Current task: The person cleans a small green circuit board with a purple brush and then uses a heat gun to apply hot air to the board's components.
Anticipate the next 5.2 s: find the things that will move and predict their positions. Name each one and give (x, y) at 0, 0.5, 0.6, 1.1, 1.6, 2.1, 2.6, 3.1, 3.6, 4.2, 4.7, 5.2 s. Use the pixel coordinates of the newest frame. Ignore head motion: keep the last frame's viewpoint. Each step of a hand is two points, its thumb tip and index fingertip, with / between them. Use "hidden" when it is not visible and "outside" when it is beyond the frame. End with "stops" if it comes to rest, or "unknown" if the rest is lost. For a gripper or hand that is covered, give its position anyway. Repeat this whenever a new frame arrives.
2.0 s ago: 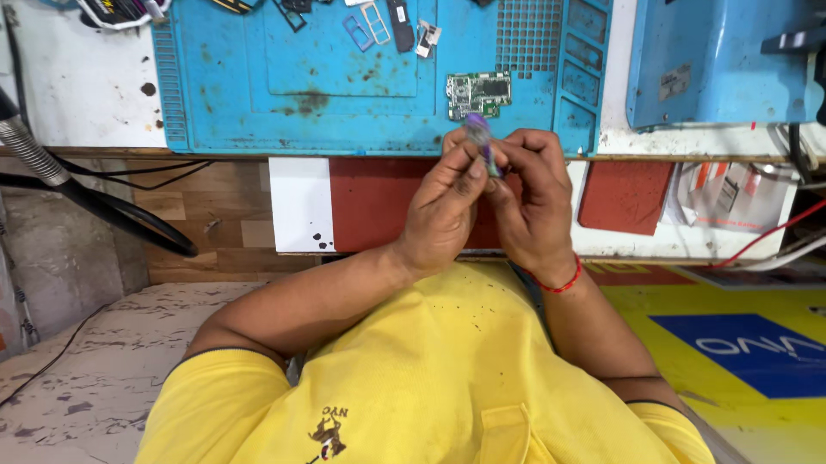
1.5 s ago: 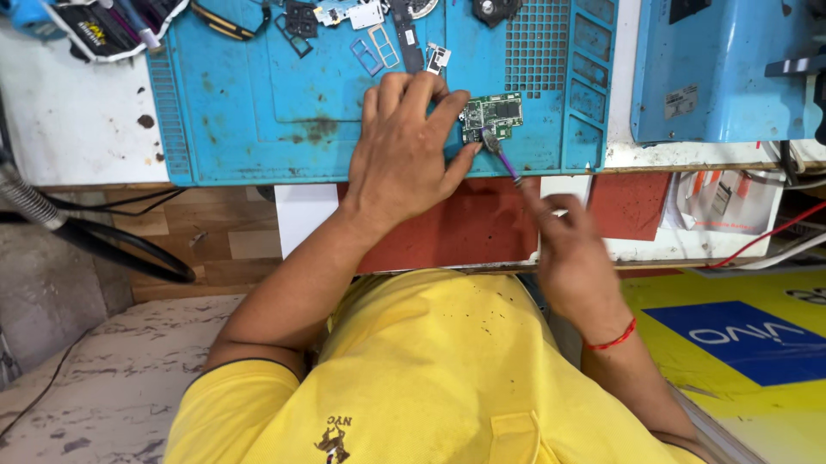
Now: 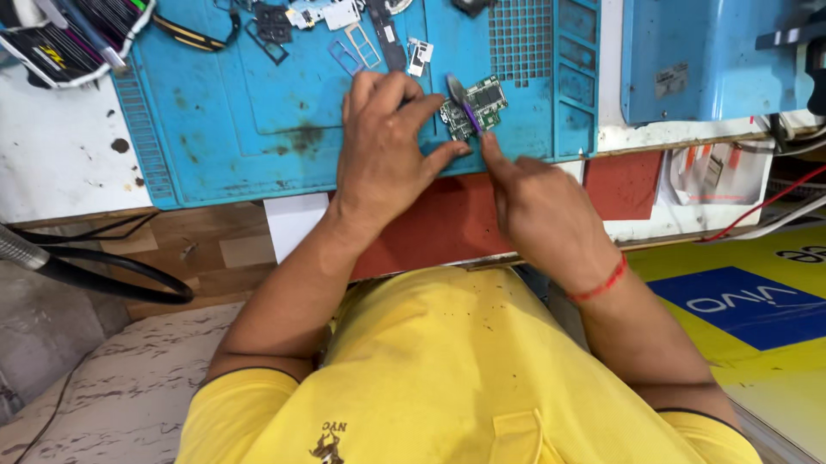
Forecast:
purple toothbrush: (483, 133) (524, 134) (501, 166) (522, 131) (516, 144) (512, 141) (529, 131) (501, 154) (496, 158) (490, 173) (508, 175) (515, 156)
left hand: (468, 163)/(446, 109) (464, 164)/(444, 110) (468, 156)/(448, 104) (469, 159)/(449, 107) (471, 156)/(448, 107) (468, 156)/(446, 106) (466, 155)/(446, 104) (466, 157)/(446, 105) (465, 156)/(440, 99) (461, 151)/(443, 97) (456, 149)/(438, 106) (455, 155)/(438, 110)
right hand: (516, 208)/(497, 158) (537, 200)/(518, 157) (539, 201)/(522, 156) (524, 188)/(516, 144) (528, 192)/(514, 150) (538, 180)/(521, 134) (526, 194)/(515, 149) (519, 197)/(506, 152) (521, 198)/(491, 150) (519, 203)/(504, 157) (533, 204)/(516, 157) (534, 192)/(517, 146)

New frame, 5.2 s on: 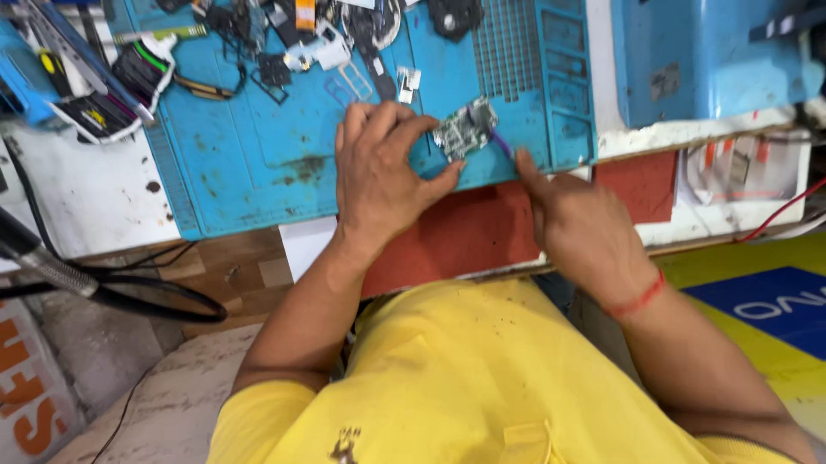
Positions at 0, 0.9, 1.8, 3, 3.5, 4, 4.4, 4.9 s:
purple toothbrush: (514, 156) (509, 134) (518, 117) (491, 171) (508, 174) (503, 158) (484, 167) (506, 181)
small green circuit board: (465, 129) (458, 107) (469, 117) (469, 123) (476, 120) (477, 116) (469, 115) (473, 124)
left hand: (451, 161)/(429, 118) (455, 163)/(431, 117) (460, 165)/(434, 119) (463, 159)/(440, 118) (457, 159)/(438, 114) (458, 158)/(445, 109) (451, 155)/(434, 113) (452, 157)/(435, 116)
right hand: (536, 192)/(515, 146) (539, 200)/(513, 158) (534, 188)/(513, 146) (529, 196)/(503, 149) (554, 207)/(518, 159) (543, 189)/(514, 145) (519, 192)/(500, 153) (534, 198)/(509, 159)

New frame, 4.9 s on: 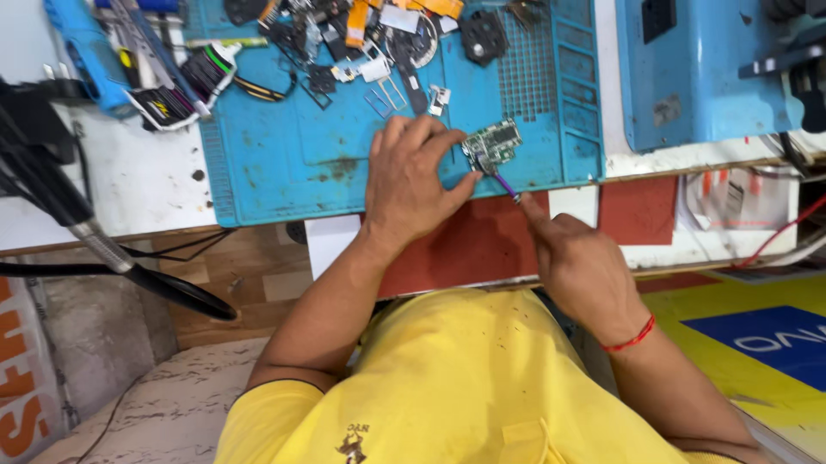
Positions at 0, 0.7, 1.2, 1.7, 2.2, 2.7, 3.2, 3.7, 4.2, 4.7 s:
purple toothbrush: (518, 198) (514, 188) (516, 181) (534, 148) (526, 165) (513, 187) (530, 177) (534, 146) (531, 144) (520, 177)
right hand: (542, 216)/(522, 179) (545, 209)/(527, 170) (536, 208)/(523, 171) (545, 205)/(529, 166) (539, 206)/(524, 172) (549, 217)/(532, 178) (551, 197)/(533, 156) (541, 201)/(525, 159) (544, 208)/(523, 168) (544, 214)/(523, 178)

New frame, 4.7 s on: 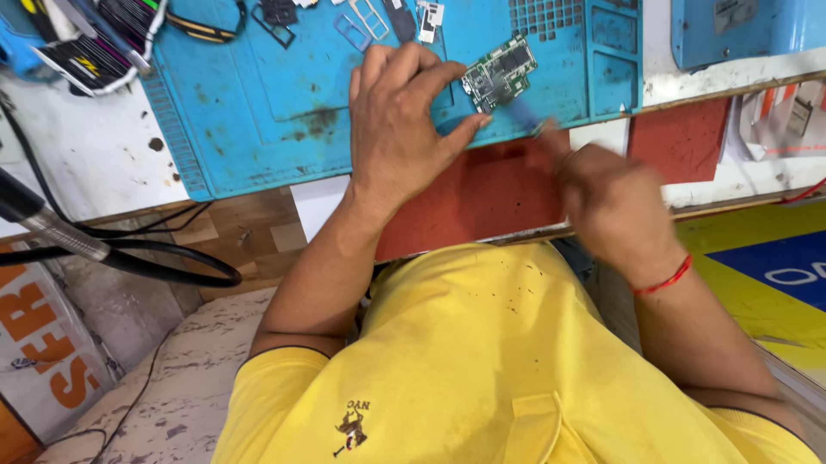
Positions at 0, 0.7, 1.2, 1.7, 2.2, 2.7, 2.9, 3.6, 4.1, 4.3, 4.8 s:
purple toothbrush: (538, 128) (519, 96) (560, 99) (549, 93) (535, 110) (536, 117) (577, 94) (616, 41) (636, 15) stops
small green circuit board: (498, 73) (503, 72) (499, 84) (493, 79) (493, 78) (499, 78) (503, 78) (483, 98) (483, 98) (486, 97) (493, 95)
black heat gun handpiece: (13, 200) (13, 200) (13, 200) hidden hidden hidden hidden outside (252, 248) (358, 261) (319, 175)
left hand: (483, 128)/(462, 79) (484, 127)/(463, 79) (482, 125)/(460, 76) (478, 127)/(455, 81) (479, 129)/(455, 84) (482, 127)/(457, 81) (490, 125)/(465, 76) outside/(25, 161) (210, 213)/(234, 179) (304, 214)/(306, 188) (374, 110)/(400, 84)
right hand: (567, 172)/(543, 130) (557, 167)/(530, 114) (568, 150)/(543, 106) (574, 157)/(542, 113) (558, 164)/(533, 121) (559, 157)/(543, 115) (593, 142)/(583, 101) (574, 108)/(621, 56) (564, 124)/(577, 44) (460, 217)/(481, 156) (522, 112)/(533, 13)

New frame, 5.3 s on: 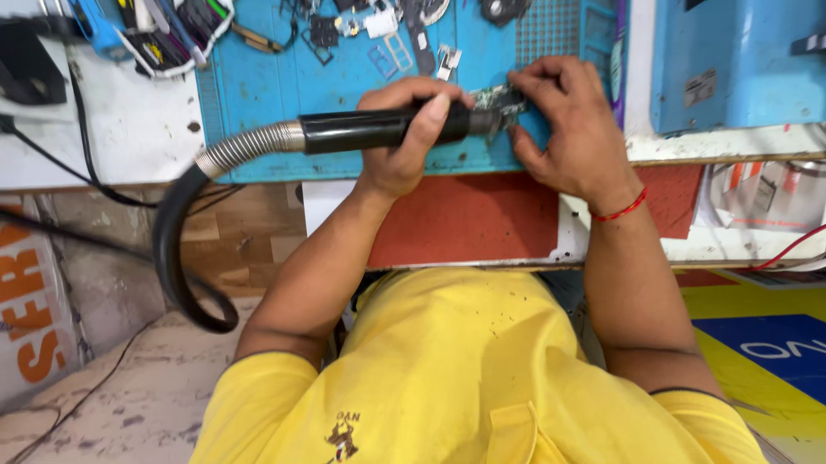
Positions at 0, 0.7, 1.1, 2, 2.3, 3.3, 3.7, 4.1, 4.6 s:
left hand: (435, 97)/(451, 90) (461, 102)/(469, 86) (461, 104)/(469, 90) (454, 101)/(462, 89) (457, 107)/(467, 94) (449, 108)/(460, 94) (451, 103)/(458, 89) (460, 106)/(467, 94) (447, 109)/(450, 116)
right hand: (523, 131)/(518, 80) (530, 121)/(526, 85) (530, 120)/(526, 86) (530, 120)/(527, 88) (531, 119)/(528, 86) (531, 122)/(525, 84) (528, 120)/(522, 81) (527, 121)/(523, 83) (534, 125)/(530, 95)

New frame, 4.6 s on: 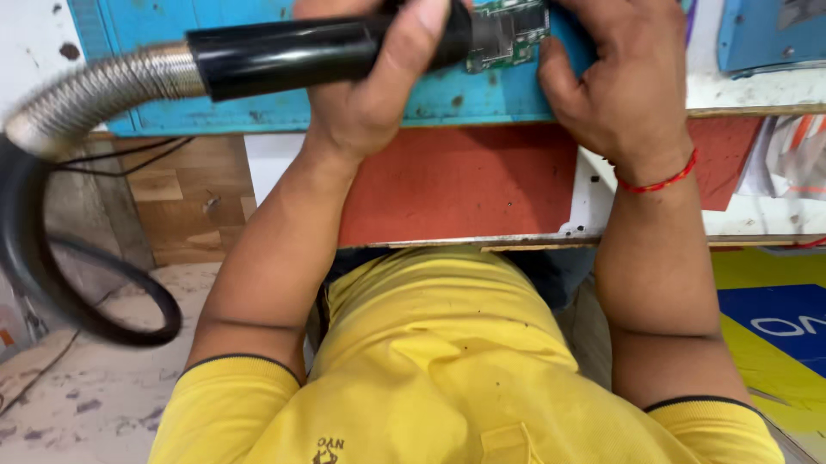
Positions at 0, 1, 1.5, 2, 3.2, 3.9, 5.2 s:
black heat gun handpiece: (338, 49) (341, 68) (347, 72) (342, 75) (348, 80) (346, 54) (334, 76)
left hand: (439, 18)/(444, 33) (433, 18)/(449, 5) (451, 31)/(459, 15) (439, 15)/(446, 8) (447, 23)/(456, 2) (447, 5)/outside (445, 46)/(442, 74)
right hand: (555, 54)/(553, 9) (566, 58)/(557, 4) (560, 55)/(555, 0) (563, 52)/(557, 2) (561, 50)/outside (566, 51)/outside (588, 52)/(583, 55)

